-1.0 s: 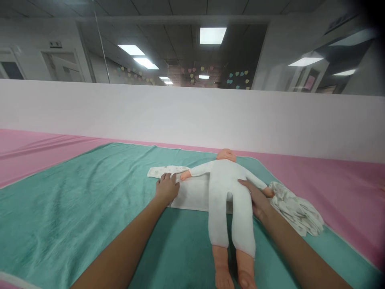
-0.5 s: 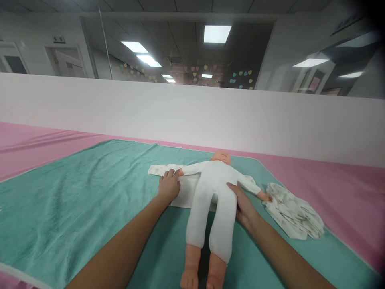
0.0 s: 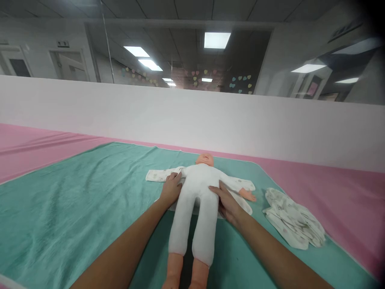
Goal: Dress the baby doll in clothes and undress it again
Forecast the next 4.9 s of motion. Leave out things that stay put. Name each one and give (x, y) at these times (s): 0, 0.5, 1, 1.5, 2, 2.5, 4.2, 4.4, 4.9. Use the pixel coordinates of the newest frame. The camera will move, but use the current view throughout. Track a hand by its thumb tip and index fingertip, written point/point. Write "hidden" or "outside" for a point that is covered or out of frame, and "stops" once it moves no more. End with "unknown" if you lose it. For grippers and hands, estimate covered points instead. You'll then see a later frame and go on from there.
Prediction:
baby doll with white cloth body: (199, 189) (195, 188) (191, 189) (192, 189) (192, 190) (194, 190) (185, 174) (186, 174) (181, 180)
white patterned long-sleeved baby shirt: (179, 191) (179, 191) (179, 191) (171, 190) (173, 188) (181, 188) (206, 200) (208, 195) (207, 196)
left hand: (179, 185)/(183, 174) (182, 177)/(184, 169) unknown
right hand: (211, 187)/(211, 177) (207, 184)/(208, 174) (207, 185)/(210, 178) (200, 192)/(202, 177) stops

